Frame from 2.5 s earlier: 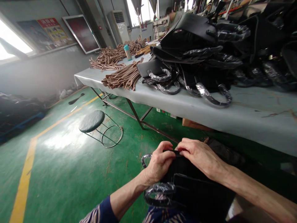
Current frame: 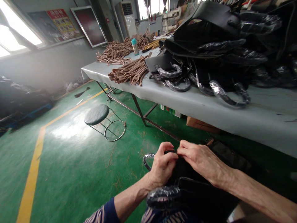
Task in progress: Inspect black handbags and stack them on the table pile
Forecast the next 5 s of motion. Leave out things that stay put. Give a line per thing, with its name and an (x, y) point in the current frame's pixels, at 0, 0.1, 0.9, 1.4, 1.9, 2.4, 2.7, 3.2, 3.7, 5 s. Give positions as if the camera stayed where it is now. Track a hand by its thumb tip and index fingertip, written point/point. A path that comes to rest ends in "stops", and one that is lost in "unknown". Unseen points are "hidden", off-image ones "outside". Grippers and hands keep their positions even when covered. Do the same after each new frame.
black handbag with plastic-wrapped handles: (196, 191) (196, 191) (197, 190) (198, 192) (198, 192) (198, 194) (199, 193) (199, 190) (199, 191) (204, 196)
left hand: (174, 159)/(181, 161) (173, 159)/(178, 156) (178, 157)/(180, 158) (178, 157)/(181, 159) (183, 155)/(179, 158) (182, 157)/(179, 158) (183, 156)/(181, 159) (179, 155)/(180, 158) (177, 157)/(180, 158) (184, 162)/(180, 166)
right hand: (183, 153)/(180, 159) (184, 153)/(181, 159) (191, 157)/(185, 161) (189, 157)/(183, 159) (189, 156)/(187, 161) (190, 158)/(187, 162) (190, 156)/(193, 160) (188, 154)/(195, 157) (187, 157)/(183, 159) (187, 164)/(186, 166)

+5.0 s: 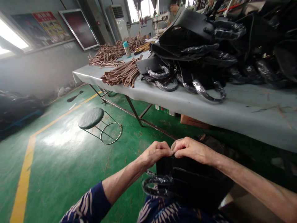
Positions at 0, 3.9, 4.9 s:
black handbag with plastic-wrapped handles: (190, 182) (211, 173) (198, 171)
left hand: (173, 154)/(171, 159) (189, 143)/(184, 144) (190, 144)/(181, 142)
right hand: (176, 156)/(176, 158) (216, 154)/(216, 155) (192, 142)/(193, 146)

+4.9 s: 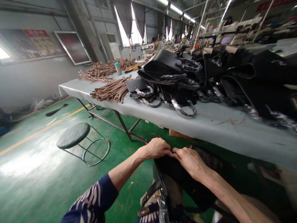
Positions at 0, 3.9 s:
black handbag with plastic-wrapped handles: (181, 183) outside
right hand: (175, 153)/(176, 158) outside

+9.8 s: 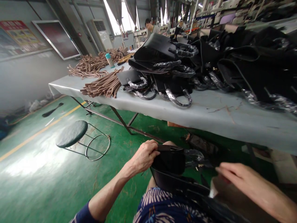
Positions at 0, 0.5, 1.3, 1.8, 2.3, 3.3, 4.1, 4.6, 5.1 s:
black handbag with plastic-wrapped handles: (179, 177) (179, 175) (177, 173) (174, 172) (174, 171) (175, 171) (176, 163) (182, 153) (179, 182)
left hand: (158, 152)/(156, 157) (158, 151)/(158, 156) (155, 150)/(154, 153) (154, 149)/(154, 151) (154, 149)/(153, 151) (153, 148)/(153, 150) (165, 151)/(152, 130) (169, 152)/(156, 123) (142, 162)/(149, 157)

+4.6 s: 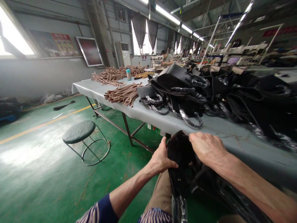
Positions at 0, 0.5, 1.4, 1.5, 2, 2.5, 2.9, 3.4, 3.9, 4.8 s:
black handbag with plastic-wrapped handles: (193, 170) (187, 200) (188, 204) (188, 204) (189, 204) (189, 203) (190, 206) (190, 201) stops
left hand: (179, 167)/(168, 137) (151, 172)/(157, 169) (157, 171)/(170, 158) (160, 170)/(172, 162) (172, 169)/(173, 168) (170, 167)/(172, 167) (170, 167)/(175, 167) (160, 164)/(167, 157) (165, 162)/(164, 165) (163, 162)/(163, 163)
right hand: (192, 144)/(191, 145) (191, 179)/(197, 189) (192, 181)/(196, 188) (192, 181)/(196, 187) (189, 175)/(197, 185) (189, 173)/(195, 182) (187, 169)/(187, 173) (185, 166)/(187, 174) (185, 165)/(188, 174) (184, 165)/(185, 171)

